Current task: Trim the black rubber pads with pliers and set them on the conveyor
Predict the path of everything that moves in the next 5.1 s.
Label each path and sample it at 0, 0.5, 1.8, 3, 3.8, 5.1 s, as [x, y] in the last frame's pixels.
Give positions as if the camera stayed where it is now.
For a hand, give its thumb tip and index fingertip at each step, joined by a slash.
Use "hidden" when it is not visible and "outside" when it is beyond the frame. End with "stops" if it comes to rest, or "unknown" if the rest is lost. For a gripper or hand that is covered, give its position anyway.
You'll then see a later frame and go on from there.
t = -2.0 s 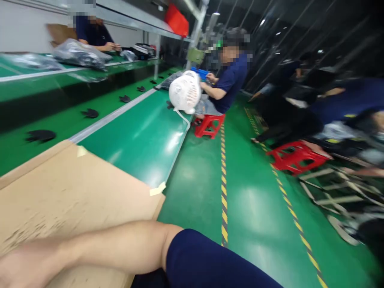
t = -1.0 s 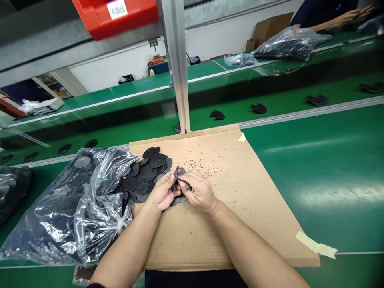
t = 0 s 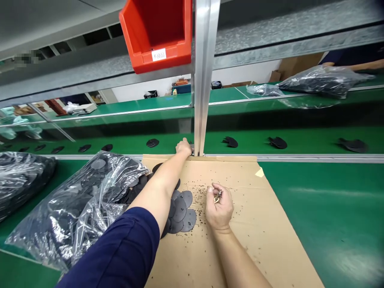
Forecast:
small pliers with cream handles: [218, 197] [215, 188] [180, 203] [182, 208] [177, 214] [180, 219]
black curved rubber pad: [191, 149] [166, 171] [158, 198] [161, 200] [167, 207] [169, 212]
left hand: [193, 148]/[187, 141] [168, 156]/[167, 155] [166, 196]/[166, 188] [162, 189]/[165, 186] [168, 194]/[171, 191] [170, 195]/[173, 192]
right hand: [210, 188]/[213, 184] [205, 187]/[212, 179] [178, 206]/[179, 196] [179, 211]/[178, 199] [175, 219]/[173, 205] [180, 221]/[176, 210]

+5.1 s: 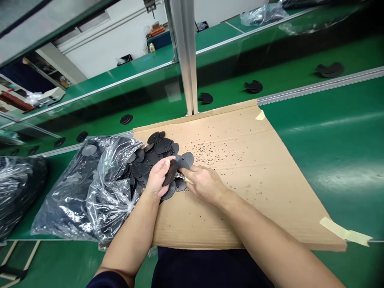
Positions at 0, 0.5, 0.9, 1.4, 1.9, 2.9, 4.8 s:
small pliers with cream handles: [185, 178] [183, 157] [202, 148] [186, 165] [188, 157] [185, 164] [205, 145]
black curved rubber pad: [170, 172] [169, 159] [167, 158] [167, 160] [166, 162] [171, 161] [142, 117]
flat black oval piece: hidden [182, 155] [192, 148] [174, 164] [174, 161] [170, 162] hidden
left hand: [171, 160]/[173, 157] [159, 158]/[157, 157] [167, 161]/[165, 162] [171, 164]/[169, 158] [170, 161]/[168, 156] [169, 161]/[169, 153] unknown
right hand: [186, 180]/[181, 172] [185, 160]/[179, 153] [196, 145]/[194, 139] [182, 166]/[175, 159] [179, 160]/[179, 155] [174, 166]/[175, 163] [199, 141]/[198, 137]

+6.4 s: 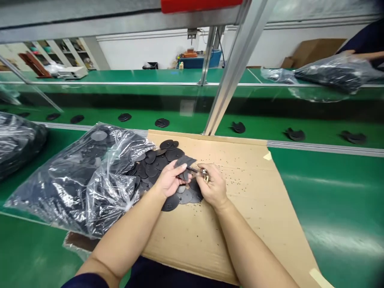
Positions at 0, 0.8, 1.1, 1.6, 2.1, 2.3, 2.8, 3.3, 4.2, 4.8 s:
small pliers with cream handles: [203, 174] [199, 174] [199, 175] [200, 176] [199, 176] [200, 177] [203, 173] [206, 175] [192, 172] [192, 172]
left hand: [185, 162]/[186, 162] [182, 169]/[175, 165] [183, 170]/[176, 166] [184, 170]/[176, 167] [185, 170]/[177, 167] [185, 170]/[178, 167] [181, 167]/[177, 162] [192, 169]/[189, 164] [183, 165]/[184, 161] [185, 167]/[188, 161]
right hand: [198, 172]/[197, 167] [194, 174]/[192, 173] [193, 177]/[191, 177] [194, 177]/[192, 179] [195, 178]/[194, 183] [196, 177]/[195, 183] [196, 173]/[194, 174] [200, 172]/[195, 167] [194, 179]/[193, 166] [194, 179]/[192, 169]

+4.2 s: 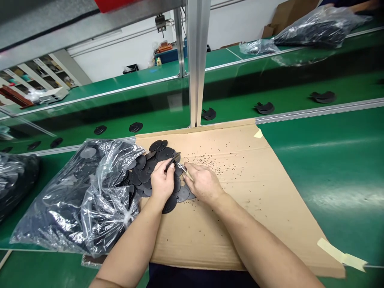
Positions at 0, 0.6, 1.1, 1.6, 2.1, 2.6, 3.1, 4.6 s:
small pliers with cream handles: [184, 169] [183, 169] [183, 170] [183, 170] [190, 166] [194, 178] [208, 164] [199, 167]
black curved rubber pad: [172, 162] [174, 162] [176, 161] [176, 161] [170, 159] [164, 159] [173, 167] [176, 170]
flat black oval piece: hidden hidden hidden hidden hidden [189, 181] [195, 162] [186, 173]
left hand: [172, 164]/[173, 160] [173, 166]/[176, 159] [173, 166]/[176, 159] [172, 167]/[176, 160] [170, 163]/[168, 159] [164, 164]/[159, 158] [177, 167]/[164, 153] [182, 170]/[176, 162]
right hand: [186, 175]/[183, 163] [186, 175]/[183, 165] [186, 175]/[184, 164] [187, 175]/[184, 165] [190, 171]/[186, 161] [196, 182]/[189, 178] [198, 164]/[200, 157] [190, 166]/[191, 165]

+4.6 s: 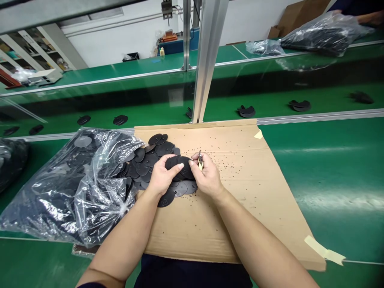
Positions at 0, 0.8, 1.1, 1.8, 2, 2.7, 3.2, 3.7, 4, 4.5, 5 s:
small pliers with cream handles: [200, 162] [197, 166] [198, 167] [197, 168] [195, 172] [212, 160] [212, 158] [212, 160] [214, 154] [214, 156] [192, 165]
black curved rubber pad: [176, 165] [176, 164] [177, 165] [177, 163] [177, 162] [168, 148] [156, 117] [147, 119] stops
black curved rubber pad: [189, 114] [189, 114] [189, 114] [189, 114] [189, 114] [189, 114] [189, 114] [187, 108] [184, 110] [173, 166] [161, 164]
flat black oval piece: [187, 168] [185, 167] [185, 168] [184, 167] [179, 163] [173, 150] hidden hidden hidden hidden hidden
left hand: [183, 165]/[177, 157] [183, 167]/[177, 159] [184, 169]/[178, 161] [181, 163]/[176, 155] [178, 159]/[177, 154] [170, 145]/[161, 137] [176, 117]/[173, 114] [180, 110]/[178, 110] [166, 110]/[158, 104] [163, 158]/[158, 151] [171, 164]/[167, 153]
right hand: [191, 161]/[192, 160] [187, 165]/[188, 167] [187, 167]/[191, 169] [184, 166]/[187, 166] [184, 171]/[180, 161] [203, 153]/[206, 149] [204, 153]/[205, 151] [203, 153]/[205, 151] [202, 153]/[215, 145] [204, 154]/[208, 144] [184, 166]/[185, 158]

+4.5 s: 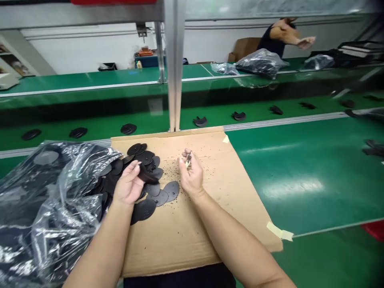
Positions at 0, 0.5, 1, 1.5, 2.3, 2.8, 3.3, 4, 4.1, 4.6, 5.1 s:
small pliers with cream handles: [188, 161] [170, 171] [166, 172] [165, 173] [173, 168] [168, 172] [162, 180] [160, 183] [161, 183] [164, 178] [169, 185]
black curved rubber pad: [146, 174] [135, 173] [133, 173] [134, 173] [133, 169] [135, 170] [140, 174] [143, 177] [144, 177] [146, 171] [132, 163]
left hand: [142, 167]/[136, 160] [149, 172]/[146, 161] [146, 169]/[143, 161] [146, 169]/[144, 162] [145, 168]/[138, 156] [142, 165]/[141, 159] [147, 166]/[150, 163] [149, 169]/[154, 164] [150, 169]/[154, 165] [148, 165]/[149, 162] [142, 166]/[136, 163]
right hand: [180, 159]/[183, 150] [163, 173]/[163, 165] [162, 176]/[162, 167] [163, 175]/[161, 170] [167, 169]/[166, 162] [164, 174]/[162, 167] [158, 184]/[156, 176] [158, 187]/[156, 182] [160, 186]/[158, 182] [167, 182]/[164, 182] [172, 189]/[167, 187]

